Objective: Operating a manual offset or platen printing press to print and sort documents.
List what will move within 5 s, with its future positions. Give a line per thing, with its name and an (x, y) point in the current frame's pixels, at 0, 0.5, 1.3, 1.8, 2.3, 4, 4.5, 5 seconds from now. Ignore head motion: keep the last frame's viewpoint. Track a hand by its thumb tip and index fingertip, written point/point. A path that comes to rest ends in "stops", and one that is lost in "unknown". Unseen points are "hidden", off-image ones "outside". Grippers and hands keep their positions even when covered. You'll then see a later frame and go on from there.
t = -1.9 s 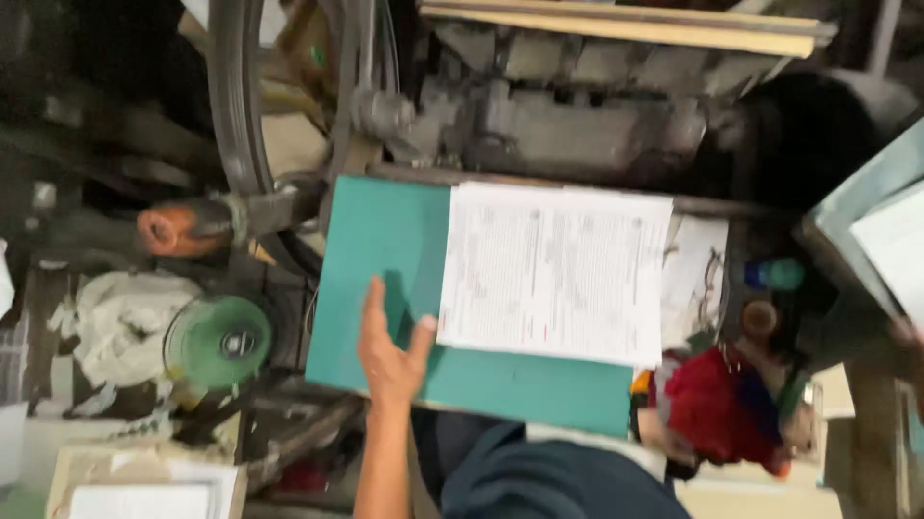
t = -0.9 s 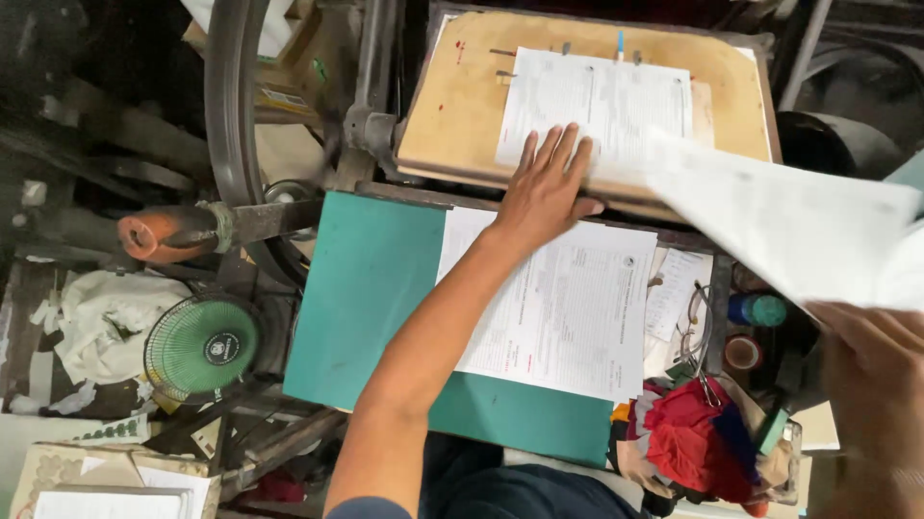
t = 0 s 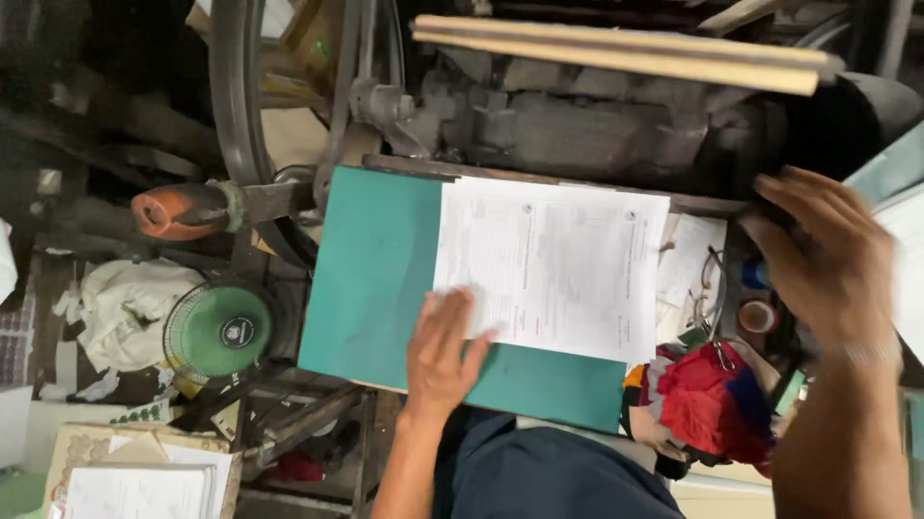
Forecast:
white printed form sheet: hidden hidden (601, 141) (554, 273) (578, 276) hidden hidden hidden
white printed form sheet: (910, 274) (794, 194) (666, 105) (608, 80) hidden (553, 272) (567, 280) (567, 280)
white printed form sheet: hidden hidden (905, 280) (905, 280) outside hidden hidden (575, 271)
white printed form sheet: hidden hidden hidden hidden hidden outside (910, 262) (896, 274)
left hand: (494, 331)/(470, 294) (486, 312)/(443, 256) (551, 181)/(549, 159) (493, 347)/(491, 320) (511, 325)/(508, 302) (513, 355)/(497, 323) (515, 339)/(509, 316) (586, 220)/(582, 175)

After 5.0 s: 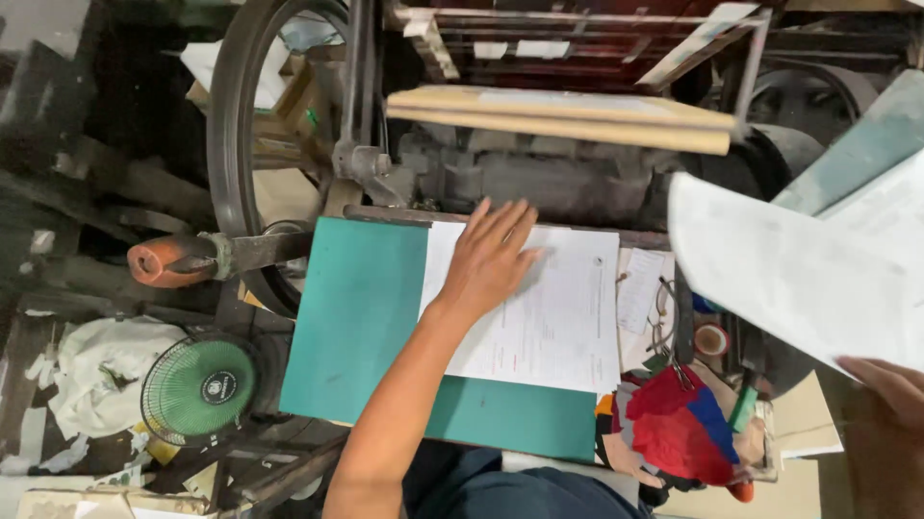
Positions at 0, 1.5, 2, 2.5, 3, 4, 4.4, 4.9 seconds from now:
white printed form sheet: (801, 281) hidden hidden (570, 138) (512, 294) (526, 293) stops
white printed form sheet: hidden (864, 271) (810, 236) (748, 197) (562, 133) hidden hidden (537, 193)
white printed form sheet: hidden hidden hidden hidden (814, 295) hidden hidden (583, 177)
left hand: (536, 252)/(528, 213) (465, 320)/(429, 271) (462, 308)/(428, 268) (558, 199)/(537, 149) (438, 345)/(453, 321) (473, 344)/(457, 309) (499, 253)/(493, 225) (491, 222)/(497, 205)
right hand: (830, 387)/(839, 352) (872, 406)/(889, 411) unknown

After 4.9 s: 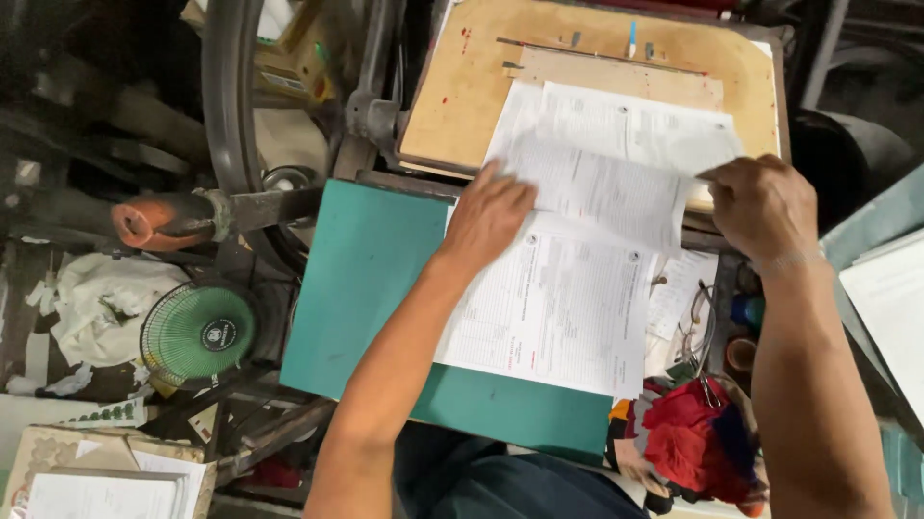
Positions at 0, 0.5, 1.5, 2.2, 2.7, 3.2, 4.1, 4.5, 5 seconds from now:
press lever with orange handle: (163, 221) (163, 221) outside (186, 224) (171, 225) stops
white printed form sheet: (577, 180) (537, 303) (562, 314) (562, 314) (562, 314) (562, 314) (562, 314) hidden hidden
white printed form sheet: (628, 161) (602, 105) hidden (616, 127) (630, 106) (622, 108) (610, 111) (557, 229) (548, 296)
white printed form sheet: (888, 317) (888, 317) (888, 317) (888, 317) (888, 317) outside (776, 197) (626, 100) (651, 69)
left hand: (520, 208)/(529, 189) (476, 383)/(459, 345) outside (231, 221)/(168, 206) (433, 326)/(394, 293) (492, 323)/(450, 262) (604, 183)/(590, 124) (484, 274)/(498, 251) (509, 371)/(490, 334)
right hand: (719, 180)/(708, 184) (649, 170)/(660, 132) (785, 365)/(799, 338) (594, 184)/(611, 132) (844, 373)/(893, 375) outside (846, 290)/(821, 287) (698, 142)/(678, 133) (767, 306)/(807, 267)

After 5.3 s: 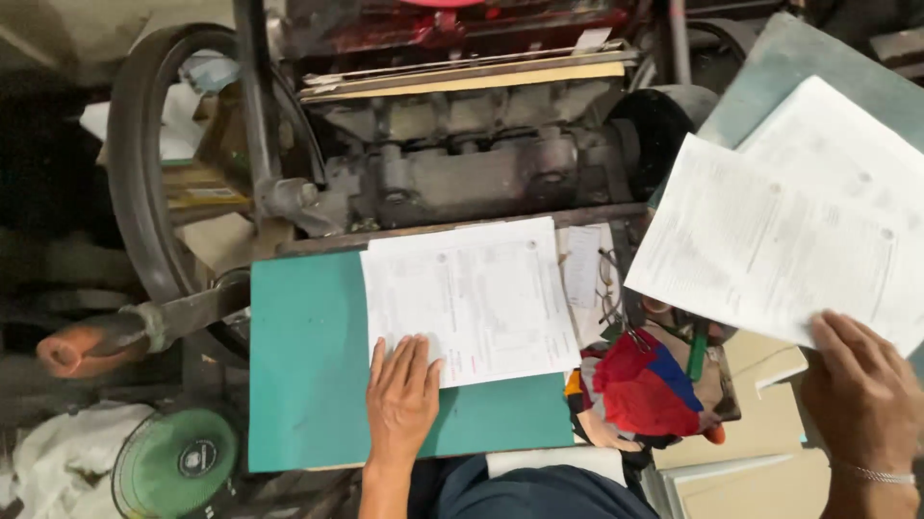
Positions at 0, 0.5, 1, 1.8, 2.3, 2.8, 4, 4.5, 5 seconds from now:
white printed form sheet: (446, 110) (444, 124) (443, 136) (459, 308) (474, 302) (474, 302) hidden hidden hidden
white printed form sheet: (772, 245) (768, 239) (539, 155) (474, 103) (474, 103) (474, 103) (461, 300) (468, 297) (468, 297)
white printed form sheet: (837, 151) (837, 151) (837, 151) (837, 151) (795, 182) (691, 199) hidden hidden (471, 299)
white printed form sheet: hidden hidden hidden hidden hidden (757, 135) (757, 135) (709, 163) (669, 187)
left hand: (436, 362)/(423, 339) (434, 334)/(423, 311) (468, 206)/(438, 163) (395, 340)/(354, 313) (414, 336)/(369, 300) (450, 229)/(432, 197) (432, 366)/(414, 341) (440, 358)/(422, 337) (470, 207)/(449, 169)
right hand: (815, 348)/(836, 331) (799, 361)/(810, 318) (619, 202)/(604, 205) (605, 240)/(628, 200) (841, 319)/(845, 322) (760, 305)/(747, 285) (646, 245)/(675, 204) unknown

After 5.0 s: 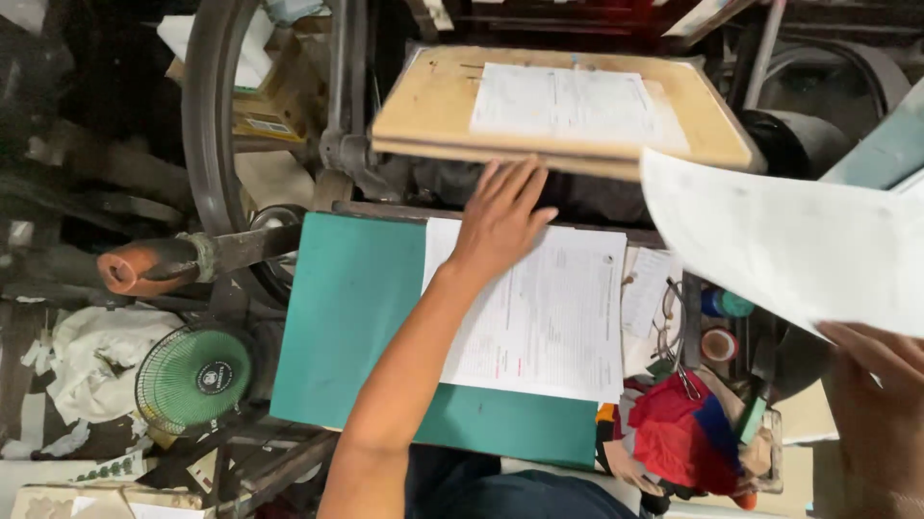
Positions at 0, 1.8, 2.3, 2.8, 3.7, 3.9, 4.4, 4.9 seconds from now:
white printed form sheet: (787, 245) hidden (563, 134) (515, 294) (531, 312) (531, 312) (531, 312) hidden
white printed form sheet: hidden hidden (728, 193) (569, 119) hidden hidden (559, 133) (516, 307)
white printed form sheet: hidden hidden (794, 255) (794, 255) outside outside (657, 183) (556, 124)
left hand: (551, 213)/(540, 168) (451, 336)/(415, 296) (560, 199)/(535, 141) (443, 343)/(457, 318) (486, 366)/(472, 339) (487, 356)/(474, 328) (557, 201)/(532, 149) (447, 357)/(457, 336)

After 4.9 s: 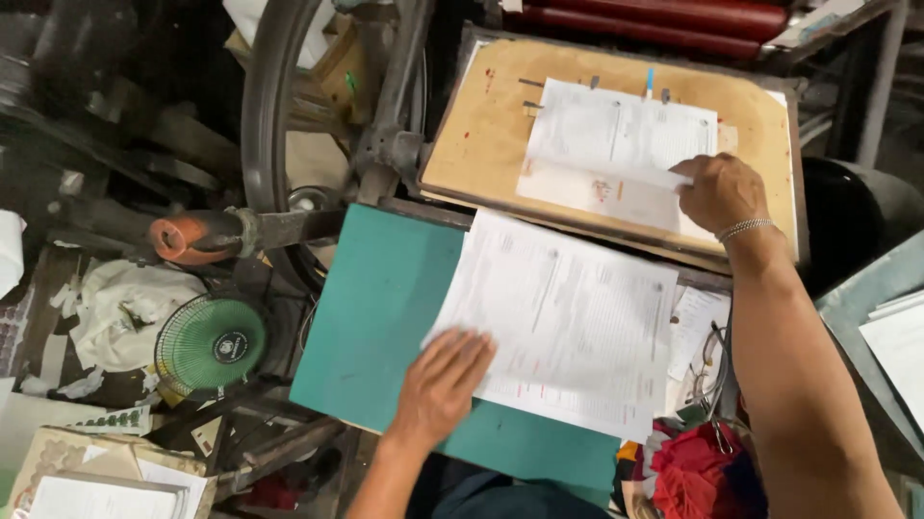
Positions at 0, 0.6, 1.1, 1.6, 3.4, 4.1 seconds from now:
white printed form sheet: (556, 320) (575, 330) (575, 330) (575, 330) hidden hidden
white printed form sheet: (624, 137) hidden hidden (641, 146) (572, 328) hidden
white printed form sheet: (898, 360) outside outside (861, 300) (677, 117) (569, 276)
white printed form sheet: hidden hidden hidden hidden (890, 340) (631, 141)
left hand: (476, 360)/(490, 340) (513, 375)/(501, 345) (517, 365)/(506, 334) (620, 219)/(605, 160) (575, 277)/(578, 244) (487, 307)/(505, 286)
right hand: (683, 184)/(675, 173) outside unknown

